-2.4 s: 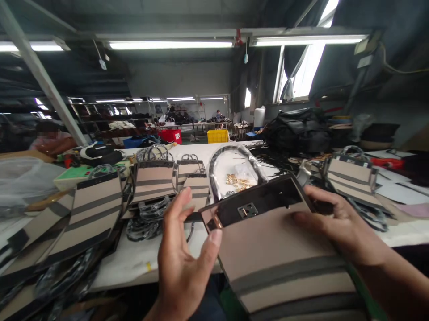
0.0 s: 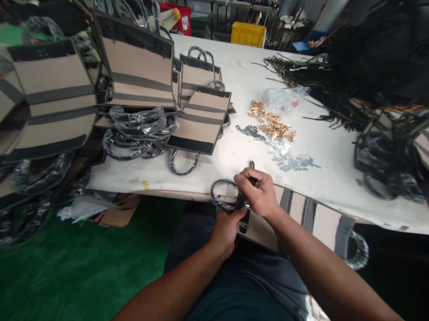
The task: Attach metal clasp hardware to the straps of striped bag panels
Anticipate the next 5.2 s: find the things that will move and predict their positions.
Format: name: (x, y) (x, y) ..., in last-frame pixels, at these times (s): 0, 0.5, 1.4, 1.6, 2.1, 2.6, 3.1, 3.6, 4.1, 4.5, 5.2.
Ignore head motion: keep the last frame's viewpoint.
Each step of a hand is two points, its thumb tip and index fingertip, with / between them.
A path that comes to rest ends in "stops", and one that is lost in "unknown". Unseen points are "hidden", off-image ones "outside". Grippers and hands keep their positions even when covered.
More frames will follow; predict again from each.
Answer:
striped beige and black bag panel: (294, 221) (298, 221) (293, 230) (295, 230) (291, 223) (292, 226) (288, 234) (286, 227) stops
slim metal hand tool: (251, 183) (267, 194) (259, 185) (260, 185) (256, 201) (268, 187) (279, 175) (289, 164) (298, 192) (275, 199) (273, 198)
narrow silver backing plate: hidden hidden hidden hidden hidden hidden hidden (281, 165) (268, 177) (251, 185) (252, 186)
left hand: (249, 208)/(247, 206) (248, 210)/(248, 209) (228, 213)/(223, 211) (241, 208)/(244, 192) (247, 197)/(251, 180) (245, 196)/(251, 180) (246, 200)/(252, 182) (245, 192)/(250, 180) (248, 192)/(251, 180) stops
right hand: (235, 177)/(246, 192) (271, 183)/(274, 201) (257, 187)/(253, 181) (256, 187)/(255, 182) (257, 203)/(253, 185) (254, 201)/(252, 185) (268, 187)/(264, 182) (282, 166)/(282, 165) (274, 174)/(271, 178) (259, 185)/(256, 186) (259, 187)/(259, 192)

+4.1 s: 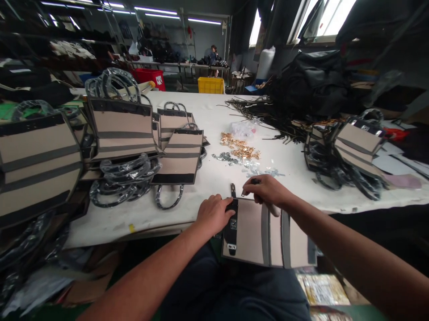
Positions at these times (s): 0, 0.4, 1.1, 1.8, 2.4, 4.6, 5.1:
striped beige and black bag panel: (271, 235) (270, 235) (268, 235) (268, 234) (268, 234) (253, 221) (256, 227)
slim metal hand tool: (267, 200) (255, 211) (253, 211) (252, 207) (246, 206) (231, 184) (236, 185)
narrow silver backing plate: (243, 193) (234, 203) (233, 204) (234, 203) (234, 203) hidden (226, 199)
right hand: (246, 190)/(246, 194) (239, 202)/(238, 204) (240, 204)/(241, 208) (242, 204)/(244, 209) (241, 208)/(238, 206) (218, 183)/(228, 196) (229, 176)/(237, 194)

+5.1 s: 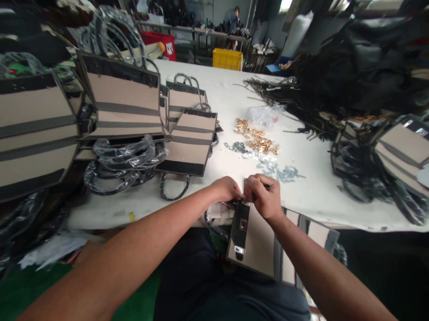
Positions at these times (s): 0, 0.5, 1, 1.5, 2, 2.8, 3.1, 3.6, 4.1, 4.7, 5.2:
striped beige and black bag panel: (282, 246) (285, 243) (274, 242) (335, 241) outside (425, 149) stops
striped beige and black bag panel: (190, 142) (190, 142) (190, 142) (190, 142) (190, 142) (202, 123) (190, 173) (215, 163) (243, 299) outside (223, 251)
slim metal hand tool: (260, 187) (267, 193) (296, 216) outside (387, 235) (276, 195) (232, 179) (261, 172) (336, 295) (331, 314) (295, 270)
narrow silver backing plate: (246, 203) (245, 201) (243, 201) (331, 185) outside outside stops
left hand: (243, 199)/(238, 200) (242, 197)/(239, 199) (260, 200)/(254, 201) (290, 183)/(277, 165) (225, 168)/(226, 157) (183, 170)/(191, 151) (181, 215)/(204, 198) (187, 199)/(168, 163) (184, 212)/(212, 194) (267, 282)/(251, 239) (250, 210)/(255, 202)
right hand: (252, 175)/(259, 198) (255, 184)/(263, 205) (286, 217)/(282, 200) outside/(427, 243) outside (275, 154)/(261, 162) (220, 147)/(219, 142) (268, 138)/(259, 117) (335, 307)/(283, 242) outside/(278, 276) (283, 269)/(270, 258)

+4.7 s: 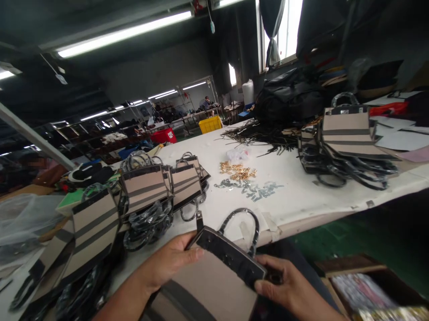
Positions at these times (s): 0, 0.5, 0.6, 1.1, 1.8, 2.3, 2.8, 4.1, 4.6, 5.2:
striped beige and black bag panel: (191, 299) (217, 266) (217, 268) (216, 271) (213, 269) (210, 262) (209, 267) (212, 273) stops
slim metal hand tool: (273, 276) (275, 267) (275, 267) hidden hidden hidden hidden (255, 225) stops
left hand: (205, 251)/(213, 240) (235, 230)/(240, 223) (235, 230)/(241, 223) (234, 230)/(234, 219) (236, 237)/(237, 225) (235, 237)/(235, 223) (233, 238)/(236, 224) (236, 236)/(235, 225) (235, 228)/(237, 224) (235, 228)/(237, 224)
right hand: (255, 285)/(245, 266) (260, 266)/(259, 266) (258, 265)/(258, 267) (253, 232)/(248, 224) (247, 226)/(242, 220) (245, 226)/(238, 218) (244, 219)/(239, 214) (240, 221)/(241, 223) (239, 221)/(242, 224) (244, 223)/(242, 223)

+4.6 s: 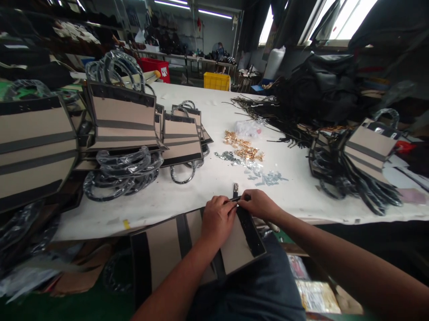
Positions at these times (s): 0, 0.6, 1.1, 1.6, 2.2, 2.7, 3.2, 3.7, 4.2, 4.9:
striped beige and black bag panel: (198, 248) (199, 247) (198, 232) (201, 230) (200, 236) (200, 239) stops
slim metal hand tool: (258, 212) (260, 212) (259, 194) (266, 175) (260, 170) (275, 192) (254, 210) (253, 214) (261, 193) (245, 192)
narrow silver backing plate: (237, 204) (238, 202) (241, 200) (242, 198) (242, 196) (241, 201) (241, 203) (241, 203) (240, 201) (237, 201)
square silver backing plate: hidden hidden hidden hidden (247, 166) (250, 189) (245, 220) stops
right hand: (240, 202)/(242, 205) (245, 205)/(242, 205) (248, 194)/(248, 195) (260, 172)/(259, 170) (250, 168)/(248, 165) (253, 188)/(252, 189) (249, 218)/(246, 220) (249, 219)/(246, 221) (266, 170)/(269, 183) (250, 174)/(256, 187)

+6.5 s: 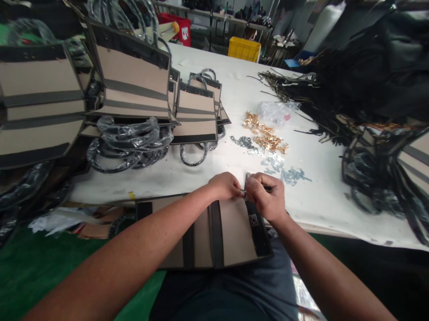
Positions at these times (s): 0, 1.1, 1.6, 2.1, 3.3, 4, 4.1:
slim metal hand tool: (263, 189) (274, 193) (274, 193) (279, 211) (250, 228) (277, 219) (279, 221)
right hand: (249, 179)/(256, 199) (265, 182)/(268, 200) (264, 179)/(267, 198) (293, 189)/(294, 203) (232, 223)/(249, 238) (267, 208)/(272, 229) (267, 208)/(273, 229)

